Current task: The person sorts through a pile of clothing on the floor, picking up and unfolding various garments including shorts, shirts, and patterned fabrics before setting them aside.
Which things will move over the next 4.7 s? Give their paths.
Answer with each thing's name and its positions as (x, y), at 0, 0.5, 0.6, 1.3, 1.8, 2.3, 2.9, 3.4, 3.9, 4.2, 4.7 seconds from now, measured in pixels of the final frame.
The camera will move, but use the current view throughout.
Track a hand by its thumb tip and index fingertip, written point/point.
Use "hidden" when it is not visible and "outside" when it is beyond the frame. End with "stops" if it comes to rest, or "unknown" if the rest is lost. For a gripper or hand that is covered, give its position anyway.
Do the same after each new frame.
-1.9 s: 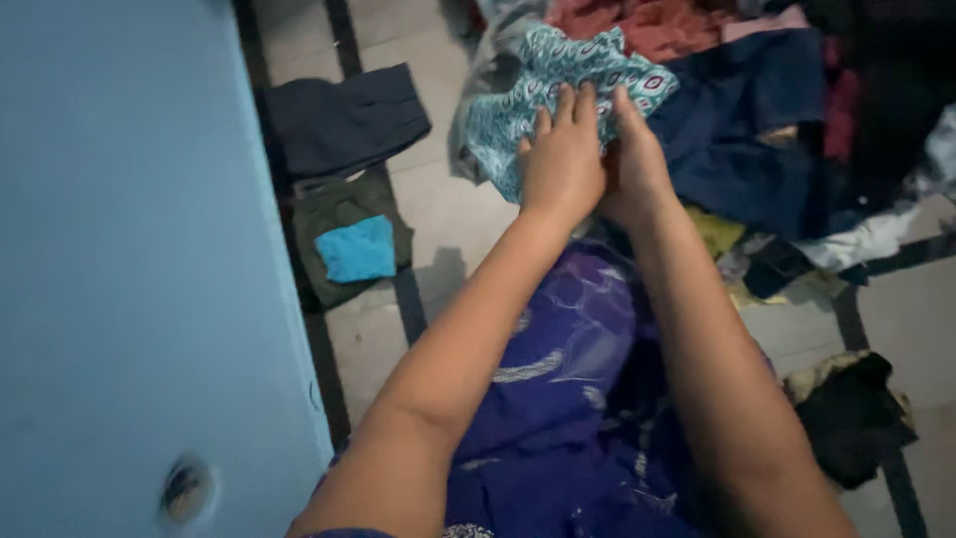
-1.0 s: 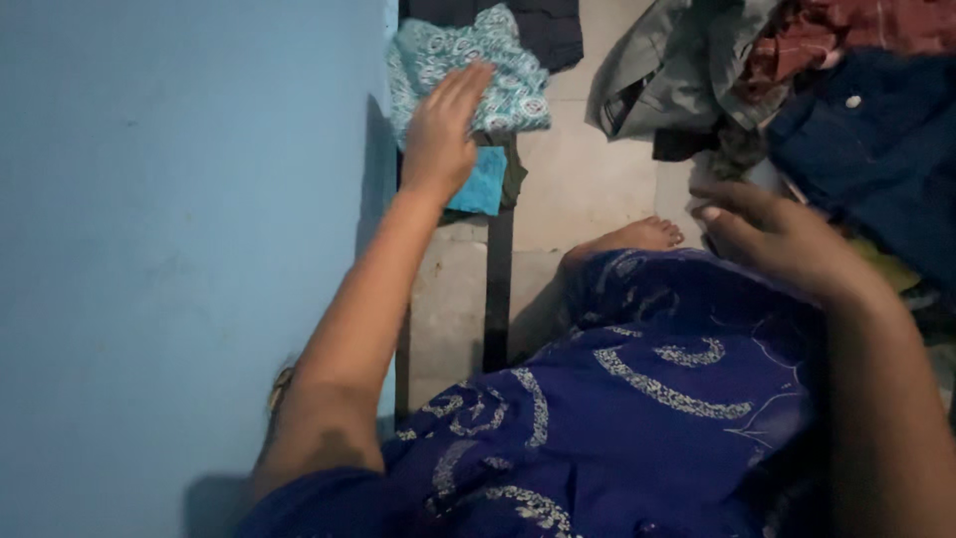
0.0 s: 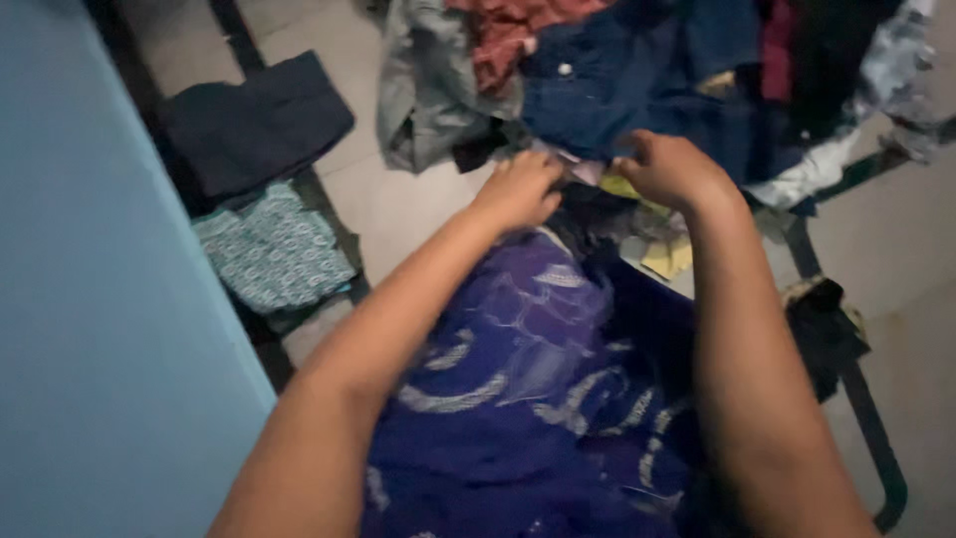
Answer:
blue denim shorts: (657, 82) (657, 82) (657, 82) (663, 87) (690, 91) (695, 99) (700, 86) (645, 58) (505, 70) (590, 66) (585, 78)
left hand: (555, 199)/(559, 172) (566, 99)/(539, 65) (561, 107)/(506, 76) (604, 85)/(586, 64) (659, 67)/(651, 37) (684, 147)/(693, 68) (683, 8)/outside outside outside outside outside
right hand: (616, 167)/(625, 143) (645, 174)/(652, 152) (645, 171)/(652, 147) (651, 169)/(658, 140) (689, 117)/(705, 81) (799, 73)/(787, 52) (688, 114)/(767, 46) (657, 105)/(683, 63) (641, 110)/(635, 43) (772, 75)/outside (679, 106)/(697, 52)

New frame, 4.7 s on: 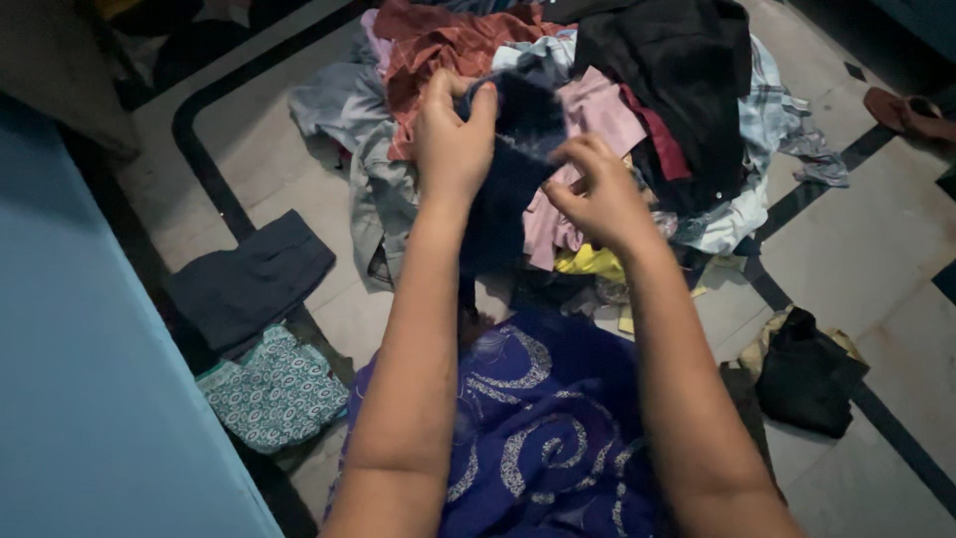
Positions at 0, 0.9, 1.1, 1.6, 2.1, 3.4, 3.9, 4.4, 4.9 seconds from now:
blue denim shorts: (505, 172) (564, 182) (554, 165) (564, 208) (544, 201) (525, 177) (580, 213) (607, 235) (612, 222)
left hand: (485, 82)/(471, 98) (533, 149)/(518, 128) (518, 126)/(515, 104) (575, 182)/(581, 125) (513, 132)/(515, 115) (422, 65)/(414, 45) (508, 159)/(514, 132) (548, 221)/(575, 208) (630, 190)/(655, 107)
right hand: (549, 189)/(550, 150) (669, 156)/(671, 142) (635, 166)/(661, 152) (610, 159)/(624, 159) (607, 192)/(626, 170) (634, 167)/(641, 147) (728, 178)/(731, 111) (724, 218)/(708, 213) (658, 152)/(658, 122)

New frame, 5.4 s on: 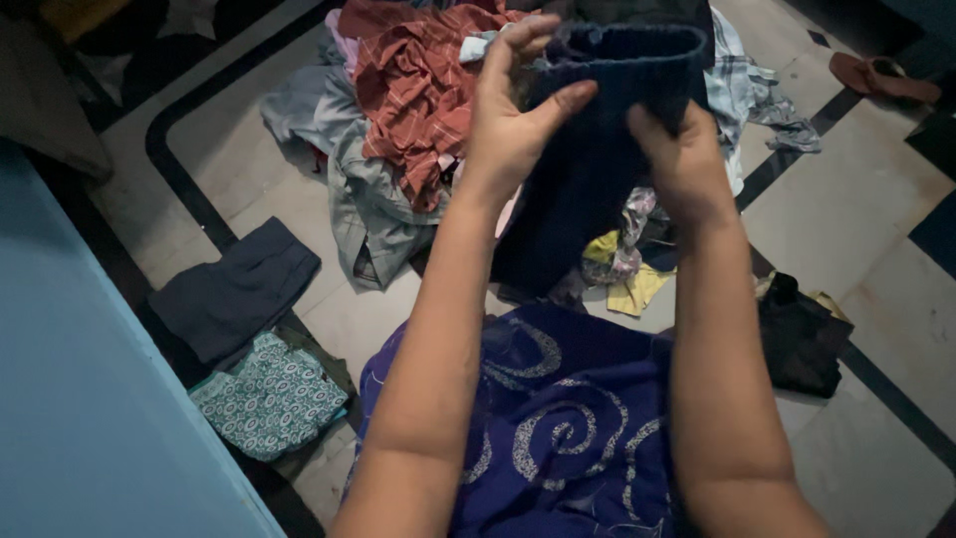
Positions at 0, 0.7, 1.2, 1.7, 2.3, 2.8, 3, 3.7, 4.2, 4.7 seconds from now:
blue denim shorts: (597, 142) (654, 158) (575, 175) (574, 176) (691, 220) (756, 321) (804, 332) (752, 406) (800, 416) (800, 416)
left hand: (590, 91)/(554, 33) (568, 215)/(579, 177) (549, 127)/(562, 119) (520, 105)/(510, 98) (677, 171)/(683, 126) (724, 215)/(710, 205) (730, 252)/(711, 228) (656, 210)/(645, 208) (610, 165)/(604, 151) (602, 176)/(597, 173)
right hand: (624, 123)/(624, 102) (751, 76)/(723, 62) (729, 91)/(700, 92) (670, 114)/(678, 90) (740, 220)/(764, 186) (829, 319)/(813, 322) (873, 331)/(850, 323) (759, 432)/(757, 434) (663, 188)/(656, 181) (729, 157)/(721, 153)

